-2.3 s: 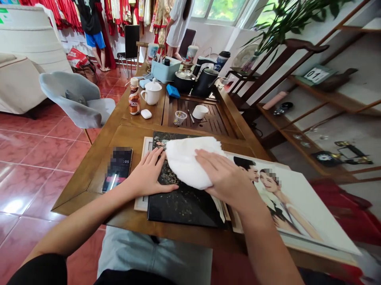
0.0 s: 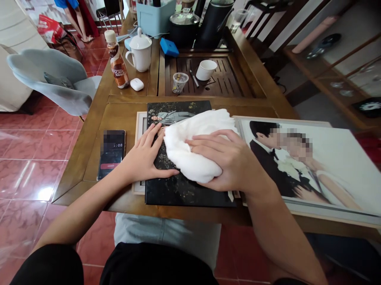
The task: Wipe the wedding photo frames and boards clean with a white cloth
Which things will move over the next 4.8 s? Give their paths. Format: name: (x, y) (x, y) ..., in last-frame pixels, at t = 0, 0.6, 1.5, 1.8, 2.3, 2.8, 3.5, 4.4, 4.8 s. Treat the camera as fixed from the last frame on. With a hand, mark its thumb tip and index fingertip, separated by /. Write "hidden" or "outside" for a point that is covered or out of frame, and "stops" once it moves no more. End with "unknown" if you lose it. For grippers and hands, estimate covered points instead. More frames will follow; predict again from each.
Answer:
white cloth: (199, 143) (200, 144) (204, 146) (206, 145) (207, 147) (212, 135) hidden (205, 127) (203, 126)
right hand: (195, 167)/(186, 152) (195, 168)/(190, 154) (201, 170)/(196, 157) (201, 169)/(198, 156) (204, 172)/(202, 163) (202, 154)/(197, 141) unknown

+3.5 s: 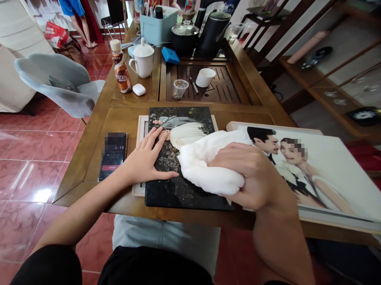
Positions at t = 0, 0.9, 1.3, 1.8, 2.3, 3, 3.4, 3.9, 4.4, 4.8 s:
white cloth: hidden (204, 132) (202, 131) (203, 130) (200, 133) (204, 140) (195, 148) (209, 142) (202, 147) (212, 132)

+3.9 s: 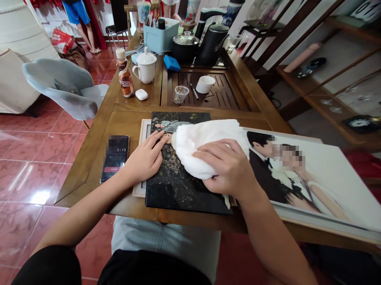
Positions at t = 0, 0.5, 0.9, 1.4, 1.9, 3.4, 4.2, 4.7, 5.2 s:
white cloth: (209, 146) (203, 151) (213, 136) (211, 136) (214, 135) (214, 151) (212, 151) (213, 147) (209, 161)
right hand: (206, 168)/(192, 158) (205, 176)/(191, 167) (204, 156)/(192, 141) (204, 155)/(187, 140) (208, 153)/(191, 138) (214, 172)/(202, 167) (209, 172)/(195, 166) (207, 166)/(193, 155) (214, 184)/(201, 182)

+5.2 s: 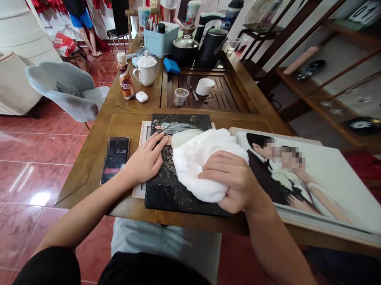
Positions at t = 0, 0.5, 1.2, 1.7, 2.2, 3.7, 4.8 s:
white cloth: (208, 162) (209, 151) (213, 147) (211, 147) stops
right hand: (213, 186)/(200, 184) (204, 169)/(190, 158) (201, 165)/(191, 154) (200, 165)/(189, 154) (198, 166)/(187, 156) (201, 165)/(189, 153) (202, 167)/(189, 156)

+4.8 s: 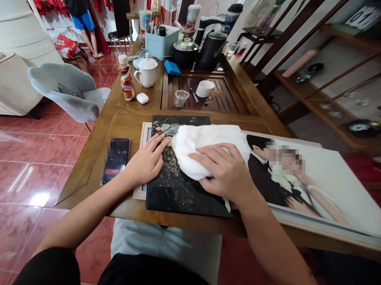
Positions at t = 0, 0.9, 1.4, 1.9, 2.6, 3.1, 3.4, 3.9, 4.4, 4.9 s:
white cloth: (210, 150) (207, 153) (209, 154) (210, 155) (208, 157) (207, 158) (211, 154) (207, 157) stops
right hand: (203, 168)/(189, 158) (203, 174)/(189, 165) (204, 174)/(191, 166) (205, 174)/(194, 168) (205, 178)/(194, 172) (205, 179)/(193, 173) (205, 174)/(195, 166) (205, 180)/(192, 172) stops

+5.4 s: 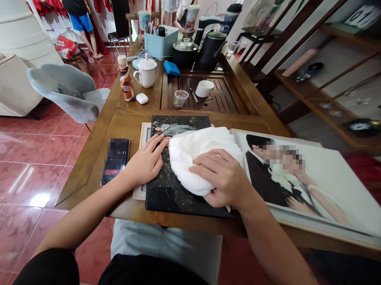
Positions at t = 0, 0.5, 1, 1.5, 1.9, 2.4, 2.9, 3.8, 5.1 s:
white cloth: (204, 158) (204, 158) (200, 161) (197, 164) (196, 169) (185, 187) (196, 188) (207, 137) (206, 134)
right hand: (203, 180)/(189, 173) (203, 180)/(188, 171) (200, 183)/(185, 173) (199, 188)/(184, 178) (199, 196)/(185, 188) (190, 220)/(171, 212) (204, 220)/(185, 213) (202, 154)/(188, 140) (194, 148)/(185, 137)

